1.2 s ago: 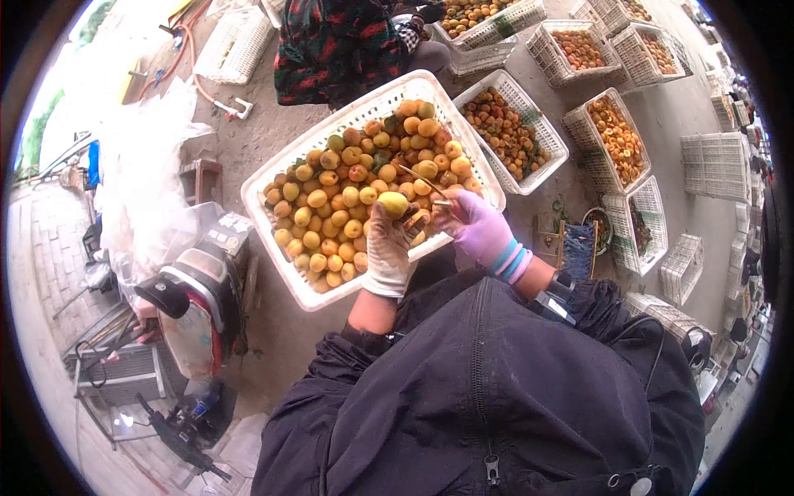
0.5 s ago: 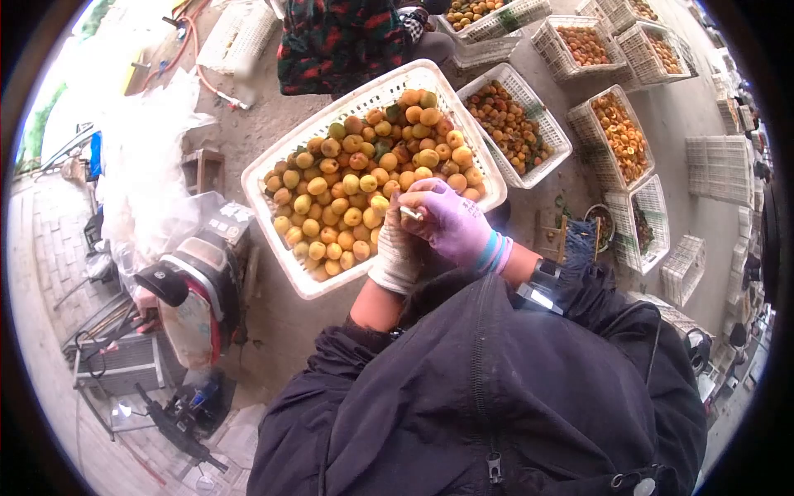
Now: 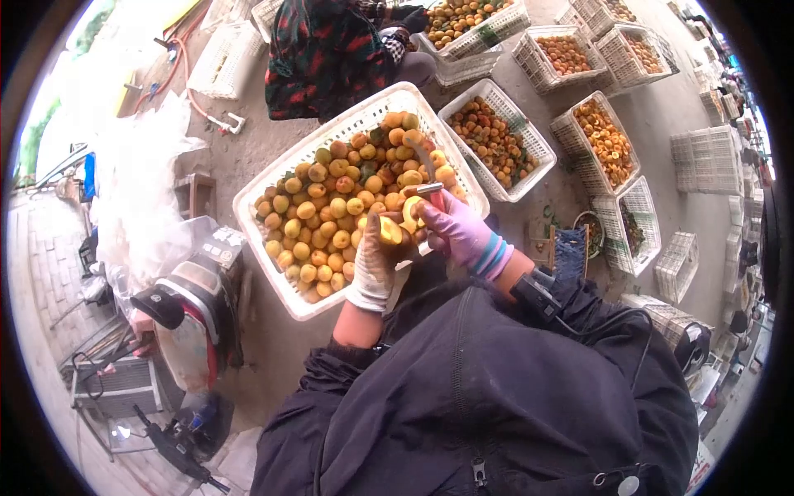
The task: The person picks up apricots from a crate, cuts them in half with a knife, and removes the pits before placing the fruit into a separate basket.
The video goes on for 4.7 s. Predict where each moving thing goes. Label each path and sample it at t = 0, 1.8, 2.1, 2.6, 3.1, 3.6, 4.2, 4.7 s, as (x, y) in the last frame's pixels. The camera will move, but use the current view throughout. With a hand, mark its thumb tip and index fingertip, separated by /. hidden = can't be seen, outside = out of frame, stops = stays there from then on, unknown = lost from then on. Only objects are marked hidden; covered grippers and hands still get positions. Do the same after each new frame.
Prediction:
curved knife with red handle: (431, 186) (390, 186) (462, 170) (636, 161) (611, 172) (544, 169) (406, 164) (398, 199)
yellow apricot: (401, 223) (397, 213) (464, 200) (623, 164) hidden hidden hidden hidden
yellow apricot: hidden hidden hidden hidden hidden hidden (383, 197) (367, 199)
left hand: (369, 207)/(399, 207) (367, 189)/(410, 189) (452, 177)/(480, 189) (504, 175)/(493, 179) (417, 231)/(401, 222) (377, 211)/(352, 208) (377, 196)/(381, 182) (360, 197)/(366, 181)
right hand: (424, 197)/(412, 189) (398, 221)/(402, 181) (470, 198)/(472, 180) (638, 152)/(626, 157) (606, 164)/(597, 168) (550, 162)/(534, 169) (409, 165)/(399, 179) (410, 202)/(418, 199)

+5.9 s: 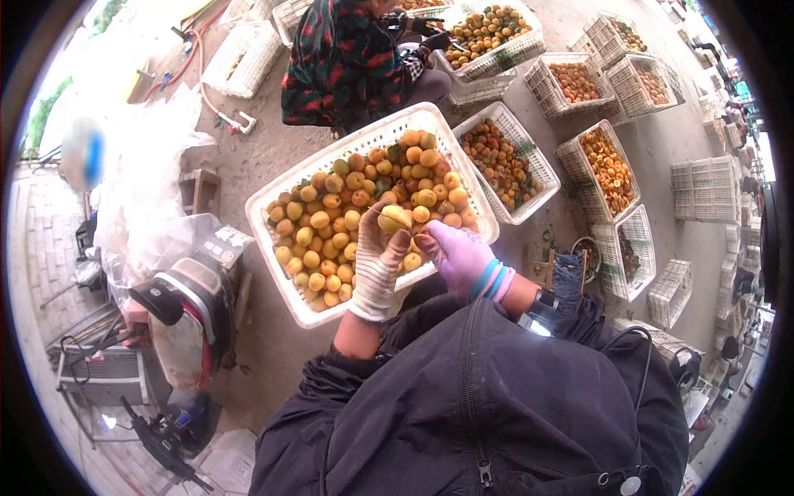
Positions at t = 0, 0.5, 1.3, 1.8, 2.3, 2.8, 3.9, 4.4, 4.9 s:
curved knife with red handle: (412, 229) (407, 232) (412, 203) (413, 231) (441, 200) (418, 205) hidden hidden hidden
yellow apricot: (393, 219) (384, 222) (407, 226) (402, 239) (407, 233) (393, 232) (479, 204) (571, 213) (599, 211)
left hand: (402, 225)/(391, 197) (386, 222)/(392, 203) (407, 224)/(406, 201) (380, 214)/(412, 207) (367, 222)/(402, 225) (397, 234)/(376, 229) (457, 183)/(471, 186) (466, 227)/(455, 216) (606, 188)/(597, 205)
right hand: (423, 235)/(434, 235) (417, 240)/(427, 236) (420, 225)/(415, 206) (415, 239)/(411, 215) (439, 210)/(426, 207) (416, 225)/(417, 206) (508, 213)/(503, 186) (572, 218)/(569, 200) (601, 217)/(598, 201)

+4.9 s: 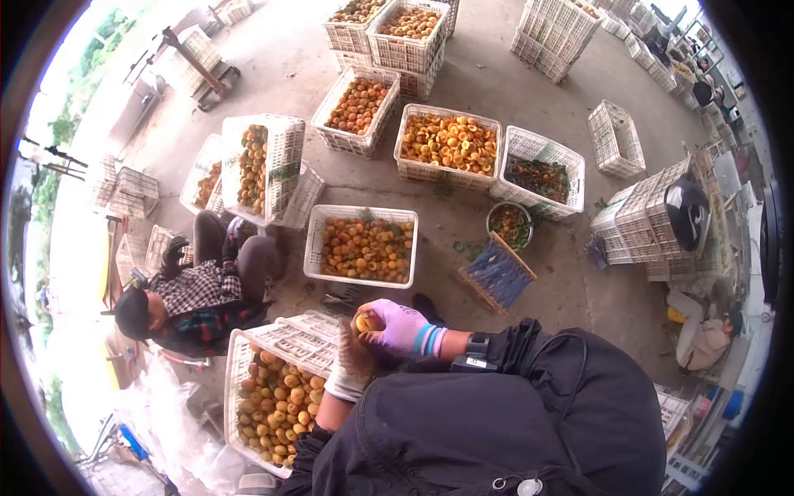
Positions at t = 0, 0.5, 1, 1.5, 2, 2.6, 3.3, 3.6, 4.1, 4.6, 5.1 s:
curved knife with red handle: hidden hidden (386, 276) (301, 372) (263, 435) (269, 443) (272, 443) (275, 439) (275, 439) (285, 428) (270, 439)
yellow apricot: (366, 322) (437, 146) hidden hidden hidden hidden hidden hidden hidden hidden hidden
yellow apricot: hidden hidden hidden hidden (260, 440) (260, 443) (257, 449) (260, 445) (258, 447) (265, 443) (280, 439)
left hand: (340, 315)/(373, 303) (328, 360)/(333, 350) (286, 430)/(274, 427) (270, 422)/(260, 422) (252, 440)/(251, 425) (260, 446)/(251, 431) (252, 454)/(250, 436) (262, 446)/(252, 431) (252, 449)/(257, 432) (255, 448)/(265, 431) (269, 436)/(269, 417)
right hand: (366, 332)/(365, 306) (425, 144)/(438, 125) (379, 282)/(381, 280) (299, 378)/(303, 365) (266, 440)/(276, 431) (274, 446)/(277, 438) (275, 447)/(279, 439) (279, 442)/(281, 436) (281, 442)/(281, 436) (287, 440)/(288, 428) (275, 448)/(270, 433)

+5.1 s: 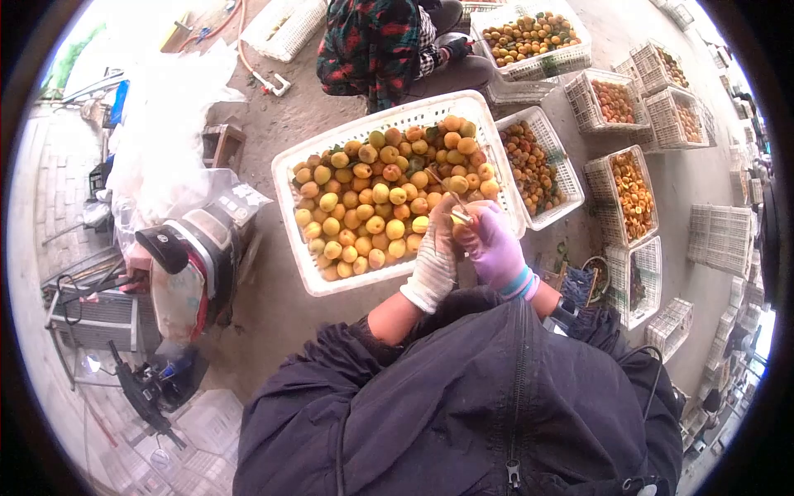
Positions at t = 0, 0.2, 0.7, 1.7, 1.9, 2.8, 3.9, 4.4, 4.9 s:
curved knife with red handle: (460, 212) (446, 227) (476, 191) (468, 196) (437, 216) hidden (490, 175) (475, 166) (430, 226)
yellow apricot: (459, 224) (451, 234) (444, 222) (437, 226) (441, 232) (637, 221) hidden hidden hidden
yellow apricot: hidden hidden hidden hidden hidden hidden (455, 199) (412, 210) (405, 211)
left hand: (445, 206)/(455, 188) (435, 200)/(467, 204) (423, 202)/(441, 203) (408, 197)/(426, 209) (419, 202)/(447, 210) (391, 202)/(376, 175) (473, 213)/(458, 173) (435, 215)/(418, 178) (416, 216)/(405, 185)
right hand: (456, 228)/(464, 206) (454, 237)/(457, 211) (474, 205)/(461, 198) (458, 222)/(461, 200) (439, 243)/(447, 208) (652, 215)/(644, 217) (486, 197)/(475, 185) (477, 175)/(462, 181) (444, 235)/(452, 230)

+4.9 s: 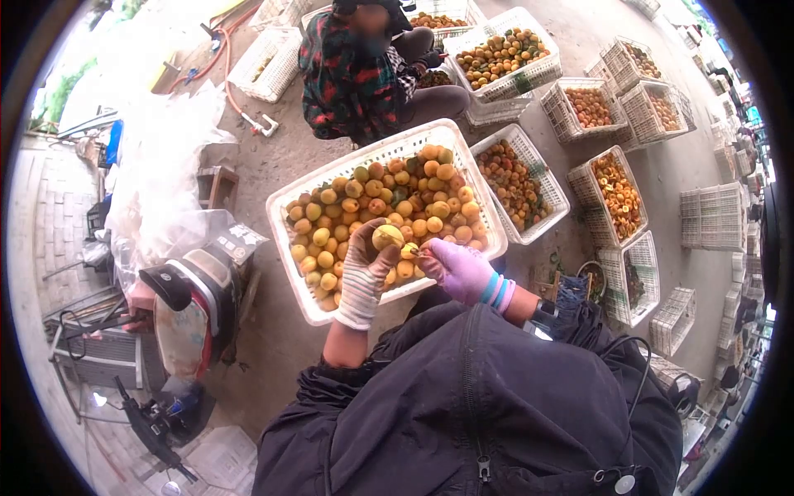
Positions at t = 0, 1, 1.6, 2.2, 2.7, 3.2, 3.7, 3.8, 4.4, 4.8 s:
curved knife with red handle: (411, 249) (421, 250) (423, 244) (419, 252) (432, 210) (407, 236) (390, 245) (389, 239) (424, 208) (425, 218)
yellow apricot: (387, 238) (404, 237) (404, 233) (392, 234) (407, 238) (407, 247) (405, 252) (402, 246) (404, 243) (413, 249)
left hand: (396, 241)/(385, 215) (411, 239)/(405, 213) (422, 235)/(402, 210) (373, 224)/(410, 226) (402, 231)/(405, 214) (398, 232)/(414, 214) (388, 230)/(420, 227) (387, 222)/(422, 222) (393, 230)/(401, 236) (414, 250)/(396, 240)
right hand: (423, 256)/(432, 251) (430, 253)/(438, 249) (434, 252)/(444, 249) (438, 260)/(445, 256) (428, 233)/(434, 216) (405, 237)/(410, 229) (404, 259)/(399, 233) (403, 259)/(401, 228) (427, 221)/(417, 218) (420, 230)/(422, 211)

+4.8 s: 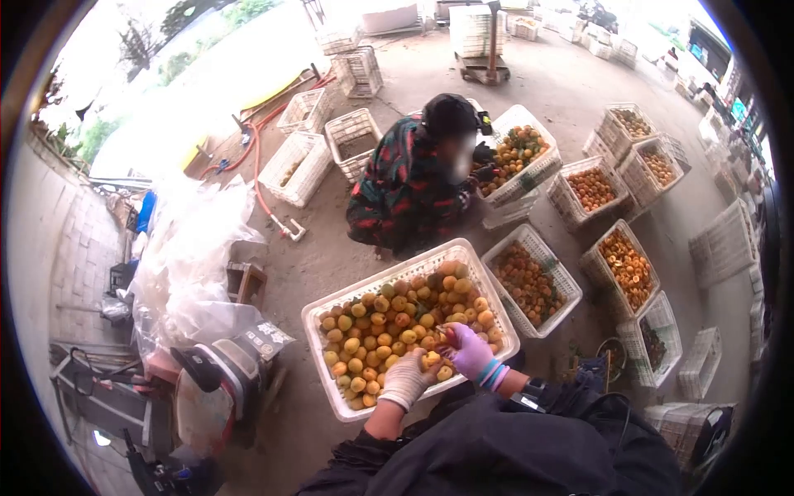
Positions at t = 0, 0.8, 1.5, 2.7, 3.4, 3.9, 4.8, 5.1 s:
curved knife with red handle: (445, 330) hidden hidden (599, 302) (529, 316) (462, 323) (456, 339) (452, 345)
yellow apricot: (435, 356) (439, 344) (465, 345) hidden hidden hidden hidden hidden
yellow apricot: hidden hidden hidden hidden (402, 304) (425, 322) (432, 331) (436, 337)
left hand: (437, 356)/(420, 348) (398, 358)/(387, 352) (438, 332)/(470, 327) (406, 336)/(399, 330) (396, 293)/(399, 294) (424, 319)/(422, 302) (441, 338)/(435, 311) (434, 336)/(439, 315)
right hand: (442, 341)/(442, 324) (434, 353)/(438, 337) (476, 356)/(479, 332) (593, 303)/(593, 298) (532, 326)/(531, 315) (469, 332)/(472, 329) (463, 348)/(467, 342) (459, 349)/(466, 343)

